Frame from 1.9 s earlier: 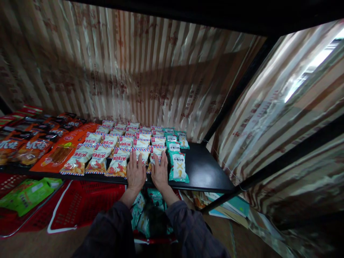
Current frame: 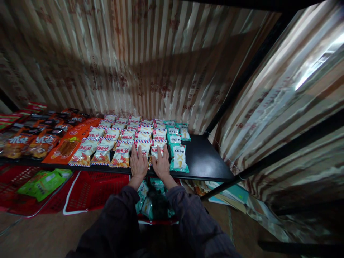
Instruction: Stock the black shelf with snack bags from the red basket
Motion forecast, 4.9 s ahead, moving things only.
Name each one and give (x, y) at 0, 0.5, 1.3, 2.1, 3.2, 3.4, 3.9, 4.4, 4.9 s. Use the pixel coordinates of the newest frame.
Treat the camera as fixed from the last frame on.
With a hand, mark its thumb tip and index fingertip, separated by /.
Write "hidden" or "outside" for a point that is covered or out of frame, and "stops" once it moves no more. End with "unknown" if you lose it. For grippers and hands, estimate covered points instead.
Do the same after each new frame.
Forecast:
left hand: (144, 155)/(140, 146) (146, 156)/(143, 147) (148, 158)/(147, 148) (147, 158)/(147, 148) (147, 158)/(147, 148) (148, 158)/(147, 148) (149, 159)/(148, 148) (156, 149)/(156, 141) (157, 149)/(154, 141)
right hand: (154, 156)/(158, 146) (156, 155)/(159, 146) (155, 147)/(163, 137) (154, 146)/(163, 136) (157, 146)/(162, 139) (156, 146)/(161, 138) (156, 146)/(162, 139) (159, 150)/(161, 142) (159, 150)/(161, 143)

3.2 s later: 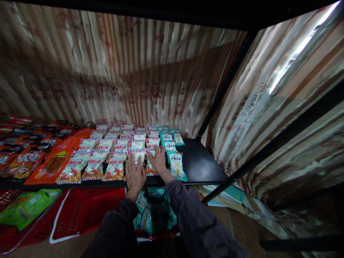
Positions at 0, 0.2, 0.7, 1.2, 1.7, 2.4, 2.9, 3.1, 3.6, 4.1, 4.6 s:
left hand: (141, 168)/(141, 157) (143, 168)/(141, 157) (144, 168)/(142, 157) (150, 157)/(150, 149) (151, 157)/(148, 149) (147, 164)/(145, 153) (140, 171)/(137, 159) (140, 171)/(137, 159) (141, 171)/(137, 160) (140, 173)/(137, 161) (141, 174)/(137, 162)
right hand: (151, 154)/(155, 146) (150, 154)/(155, 145) (150, 153)/(156, 146) (153, 158)/(155, 149) (154, 158)/(155, 151) (173, 167)/(183, 158) (169, 167)/(176, 156) (169, 166)/(173, 157) (167, 169)/(175, 158) (170, 168)/(175, 158) (171, 166)/(175, 157)

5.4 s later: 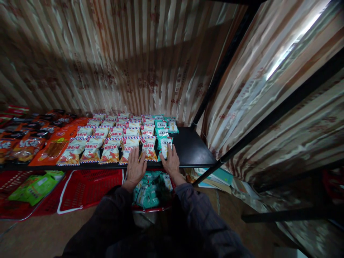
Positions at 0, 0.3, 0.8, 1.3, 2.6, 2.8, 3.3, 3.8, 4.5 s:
left hand: (145, 162)/(146, 151) (153, 162)/(153, 152) (166, 159)/(164, 148) (166, 158)/(163, 147) (163, 163)/(163, 151) (161, 166)/(161, 154) (160, 172)/(161, 159) (148, 170)/(149, 158) (110, 161)/(107, 151)
right hand: (162, 154)/(169, 144) (162, 154)/(170, 145) (174, 146)/(175, 142) (174, 143)/(172, 140) (174, 148)/(173, 144) (176, 150)/(175, 146) (174, 154)/(174, 149) (156, 164)/(154, 154) (109, 165)/(109, 156)

